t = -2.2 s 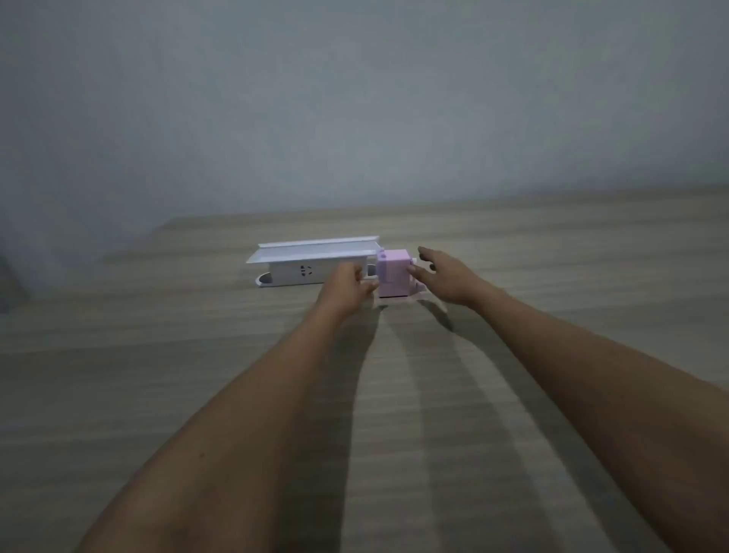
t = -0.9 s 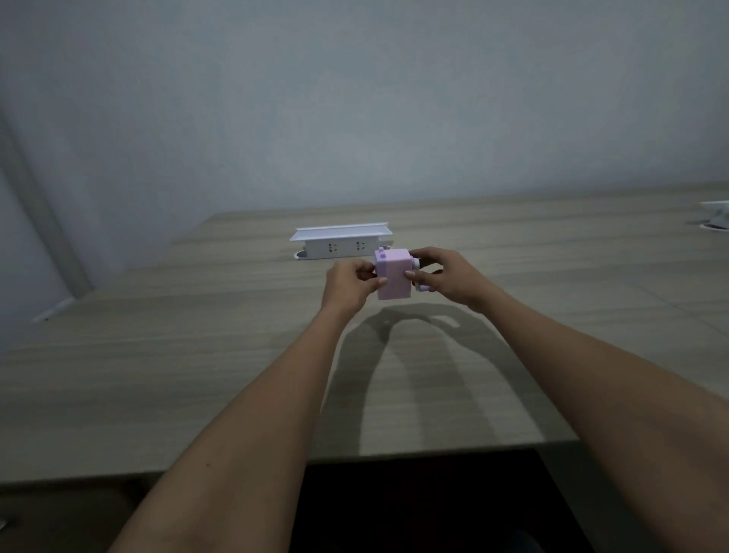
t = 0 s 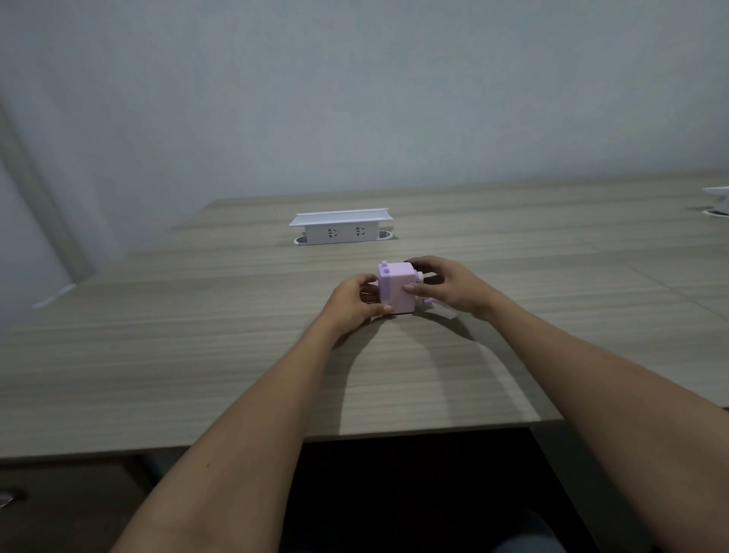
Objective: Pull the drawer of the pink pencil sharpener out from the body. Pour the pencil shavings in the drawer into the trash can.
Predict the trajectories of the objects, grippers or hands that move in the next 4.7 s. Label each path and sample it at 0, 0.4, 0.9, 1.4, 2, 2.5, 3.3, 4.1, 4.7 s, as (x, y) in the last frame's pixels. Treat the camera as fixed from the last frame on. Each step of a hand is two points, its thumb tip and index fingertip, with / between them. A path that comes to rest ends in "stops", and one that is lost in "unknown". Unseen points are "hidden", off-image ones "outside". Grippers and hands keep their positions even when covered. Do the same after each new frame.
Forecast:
pink translucent shavings drawer: hidden (366, 301) (354, 266) (508, 263) outside outside outside outside outside
left hand: (389, 317)/(378, 285) (358, 317)/(346, 286) (347, 284)/(332, 254) (498, 283)/(477, 244) outside outside outside outside outside
right hand: (408, 290)/(407, 265) (407, 290)/(404, 265) (392, 273)/(397, 240) (529, 274)/(521, 253) outside outside outside outside outside

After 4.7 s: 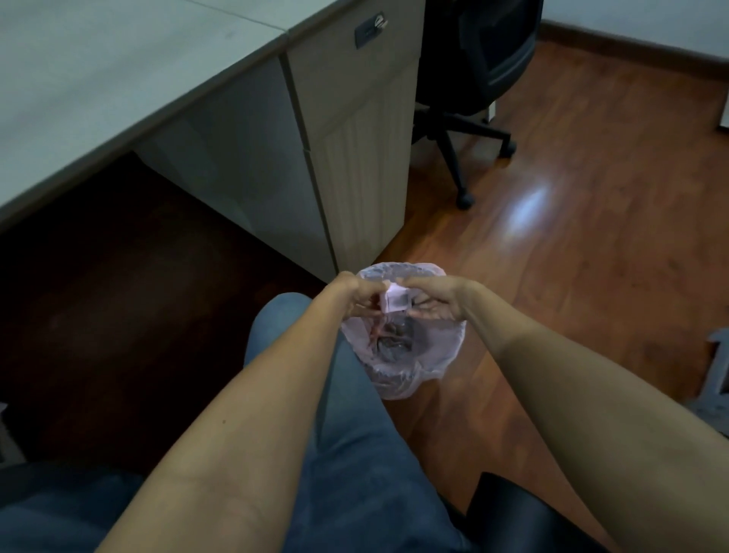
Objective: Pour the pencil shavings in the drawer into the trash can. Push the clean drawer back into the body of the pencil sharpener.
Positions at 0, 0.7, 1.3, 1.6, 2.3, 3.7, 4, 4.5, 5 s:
pink translucent shavings drawer: (396, 299) (382, 226) (245, 41) outside hidden outside outside outside hidden
left hand: (391, 285)/(377, 294) (381, 245)/(365, 218) (242, 78)/(218, 36) outside unknown
right hand: (396, 280)/(404, 289) (395, 238)/(392, 217) (269, 59)/(258, 31) outside unknown

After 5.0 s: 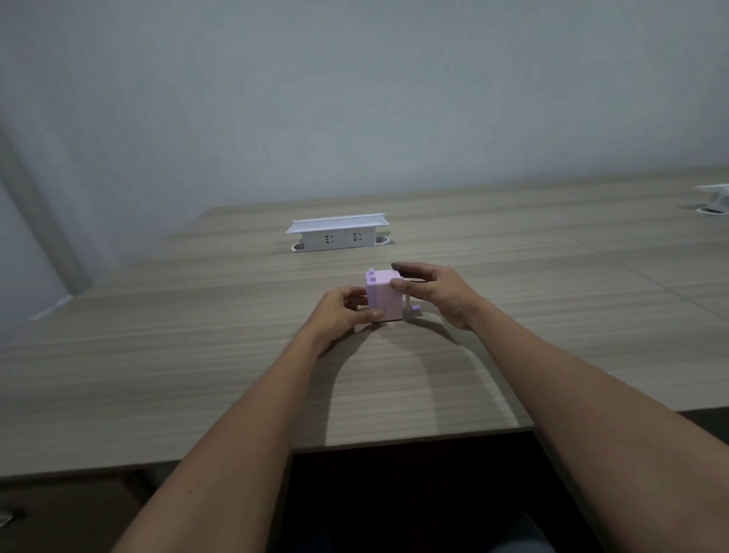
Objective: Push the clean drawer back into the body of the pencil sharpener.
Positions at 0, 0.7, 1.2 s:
pink pencil sharpener body: (385, 295) (387, 290) (397, 240)
left hand: (381, 318)/(372, 294) (379, 289)/(375, 270) (394, 238)/(387, 224)
right hand: (395, 285)/(394, 267) (401, 287)/(396, 269) (410, 236)/(405, 222)

